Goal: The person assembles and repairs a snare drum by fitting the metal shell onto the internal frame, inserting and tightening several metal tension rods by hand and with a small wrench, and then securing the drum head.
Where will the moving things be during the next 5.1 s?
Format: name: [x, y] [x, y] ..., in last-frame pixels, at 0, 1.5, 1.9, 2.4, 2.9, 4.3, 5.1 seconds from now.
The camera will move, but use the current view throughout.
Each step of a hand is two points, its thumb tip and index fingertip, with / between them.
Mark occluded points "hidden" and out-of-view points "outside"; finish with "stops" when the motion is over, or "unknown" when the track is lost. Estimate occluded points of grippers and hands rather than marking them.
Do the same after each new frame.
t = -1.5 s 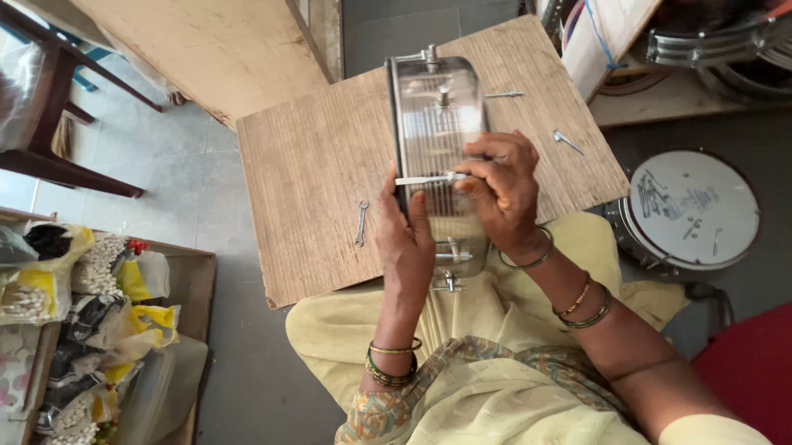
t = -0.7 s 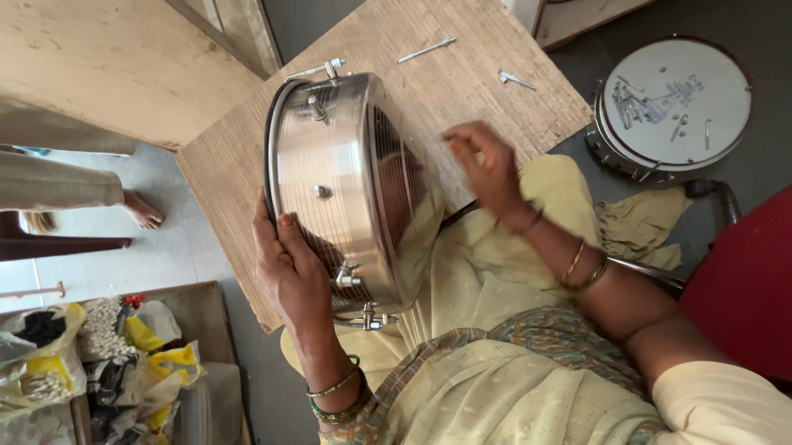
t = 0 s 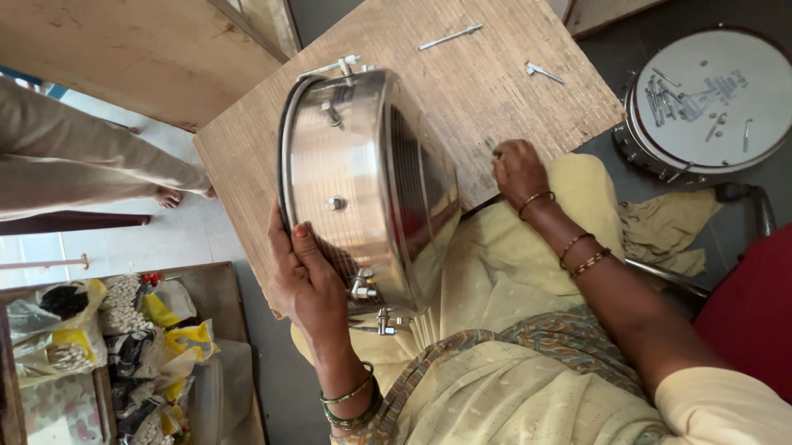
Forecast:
steel drum shell with rim: [368, 195] [364, 220] [352, 229] [345, 230] [348, 231] [343, 228] [360, 216]
hooked metal tension rod: [491, 147] [347, 224] [305, 244] [279, 250] [278, 248] [280, 255] [324, 138]
left hand: [298, 225]/[279, 199] [317, 220]/[285, 195] [309, 226]/[276, 203] [315, 226]/[276, 201] [310, 226]/[274, 199] [312, 223]/[272, 197] [321, 210]/[286, 181]
right hand: [491, 157]/[494, 146] [399, 193]/[379, 181] [355, 199]/[344, 196] [325, 199]/[317, 199] [331, 188]/[306, 202] [329, 212]/[315, 201] [367, 113]/[353, 93]

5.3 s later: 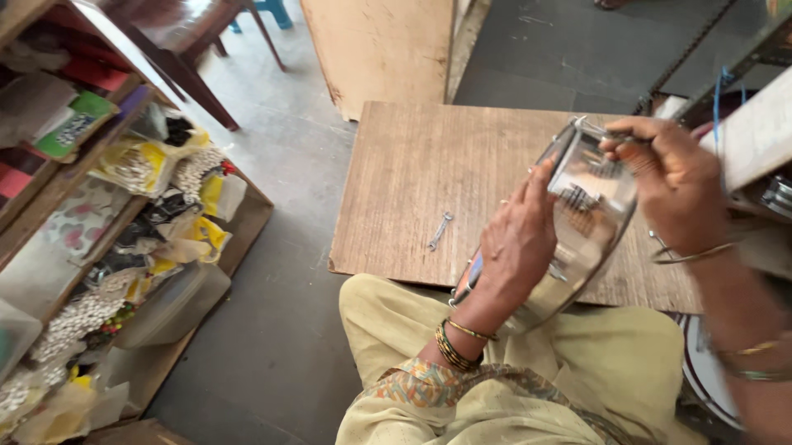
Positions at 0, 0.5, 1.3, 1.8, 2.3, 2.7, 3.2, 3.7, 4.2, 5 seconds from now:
steel drum shell with rim: [572, 222] [571, 238] [575, 232] [555, 233] [556, 225] [553, 224] [553, 221] [544, 217] [544, 211] [539, 210]
hooked metal tension rod: [615, 135] [563, 131] [548, 114] [534, 85] [535, 83] [530, 83] [525, 78] [509, 75] [515, 69] [539, 80]
left hand: [552, 196]/[544, 159] [578, 169]/[556, 138] [551, 117]/[555, 103] [536, 97]/[537, 85] [549, 95]/[539, 99] [546, 93]/[540, 99] [543, 91]/[536, 101] [532, 88]/[526, 92] [536, 93]/[534, 90] [527, 93]/[522, 88]
right hand: [618, 145]/[611, 126] [586, 138]/[576, 132] [561, 131]/[554, 118] [538, 117]/[535, 112] [546, 120]/[543, 107] [541, 114]/[541, 102] [539, 111]/[537, 103] [532, 106]/[533, 109] [536, 106]/[517, 106] [544, 109]/[526, 109]

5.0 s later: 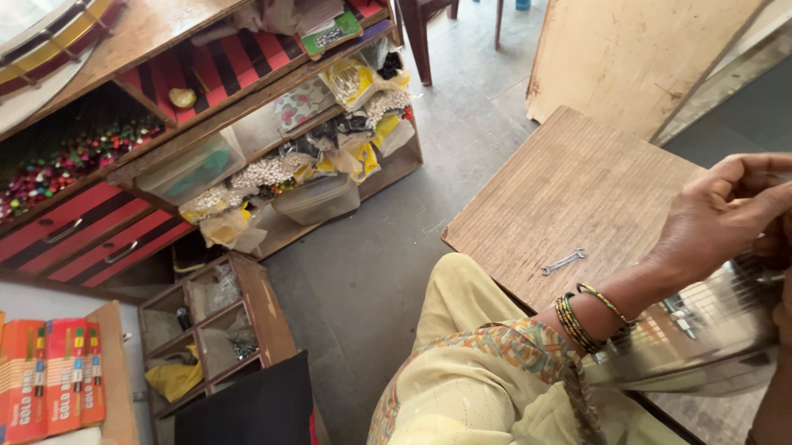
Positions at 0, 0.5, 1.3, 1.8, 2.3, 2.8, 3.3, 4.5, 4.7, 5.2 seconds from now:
steel drum shell with rim: [699, 321] [722, 350] [725, 357] [727, 354] [728, 354] [731, 355] [739, 362] [749, 364] stops
left hand: [781, 195]/[777, 187] outside outside outside outside outside outside outside outside outside
right hand: [791, 224]/[763, 213] outside outside outside outside outside outside outside outside outside

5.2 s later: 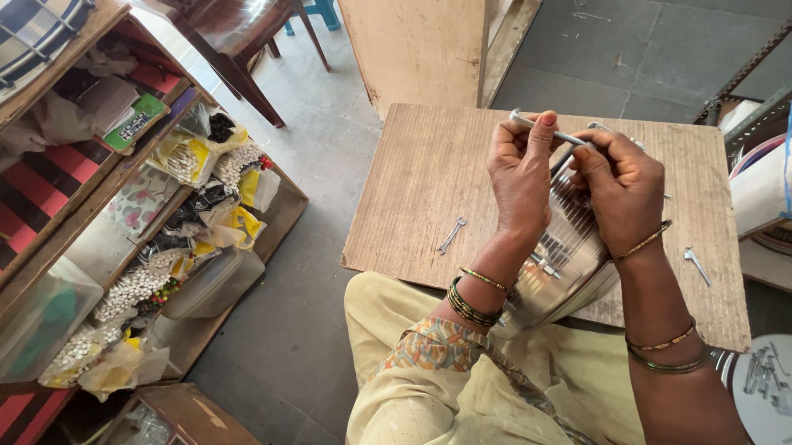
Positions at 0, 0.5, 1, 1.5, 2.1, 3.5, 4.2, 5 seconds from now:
steel drum shell with rim: [568, 245] [568, 245] [564, 239] [538, 240] [520, 242] [512, 233] [517, 229] [520, 232]
hooked metal tension rod: [547, 129] [556, 124] [534, 129] [514, 180] [506, 180] [489, 157] [513, 162] [509, 181]
left hand: [545, 117]/[543, 121] [550, 119]/[549, 114] [511, 120]/[516, 105] [493, 169]/[496, 158] [482, 163]/[485, 149] [512, 219]/[468, 162] [553, 256]/[468, 170] [564, 255]/[467, 166]
right hand: [578, 147]/[574, 139] [591, 138]/[577, 144] [582, 142]/[572, 145] [566, 132]/[555, 139] [529, 141]/[521, 140] [495, 161]/[490, 148] [511, 152]/[506, 145] [521, 183]/[527, 181]

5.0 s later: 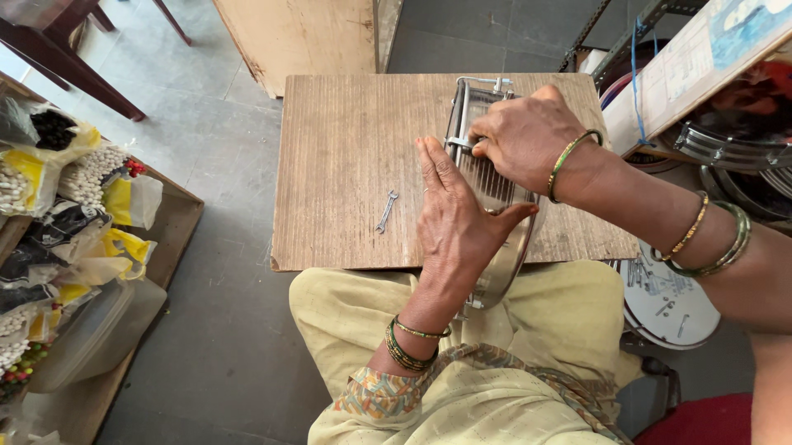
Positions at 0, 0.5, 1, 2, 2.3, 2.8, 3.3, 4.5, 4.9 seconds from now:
steel drum shell with rim: [493, 195] [497, 190] [507, 191] [523, 200] [519, 193] [496, 188] [497, 189] [502, 195] [503, 193]
hooked metal tension rod: [465, 145] [482, 150] [491, 152] hidden hidden hidden [501, 128] stops
small metal nut: hidden [552, 104] [533, 159] [557, 145] [564, 142] [543, 126] [519, 123] [514, 134] [511, 133]
left hand: [538, 209]/[425, 135] [534, 207]/[437, 135] [545, 211]/[447, 141] [572, 147]/[563, 100] [556, 137]/[547, 104] [515, 142]/[504, 89] [508, 149]/[499, 92] [508, 160]/[507, 72] [524, 140]/[501, 65]
right hand: [479, 145]/[482, 142] [542, 113]/[542, 98] [526, 165]/[537, 150] [555, 144]/[557, 134] [565, 146]/[574, 136] [551, 133]/[545, 117] [519, 127]/[519, 112] [517, 130]/[518, 124] [513, 134]/[516, 121]

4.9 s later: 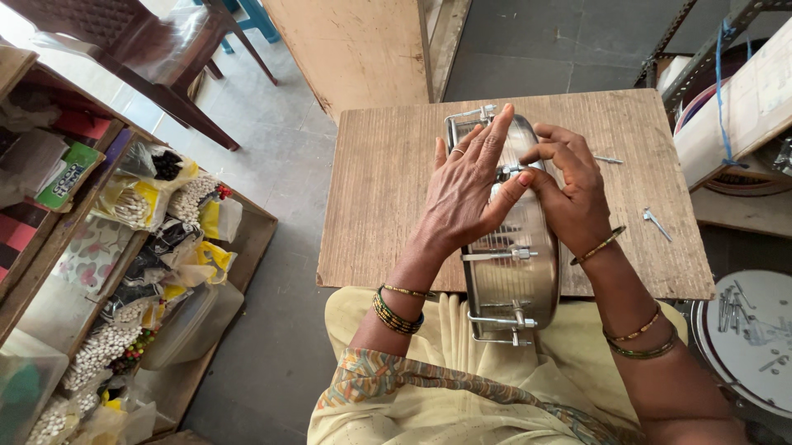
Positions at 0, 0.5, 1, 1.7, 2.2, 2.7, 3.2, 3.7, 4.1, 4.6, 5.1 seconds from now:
left hand: [528, 179]/[506, 106] [539, 183]/[513, 107] [548, 188]/[521, 107] [548, 191]/[520, 107] [548, 199]/[523, 114] stops
right hand: [522, 170]/[526, 157] [525, 169]/[530, 159] [535, 167]/[538, 157] [531, 174]/[533, 162] [532, 170]/[533, 164] [537, 179]/[538, 172] [533, 174]/[536, 162] [531, 182]/[530, 171] [531, 180]/[533, 168] [533, 177]/[530, 172] [530, 184]/[529, 174]

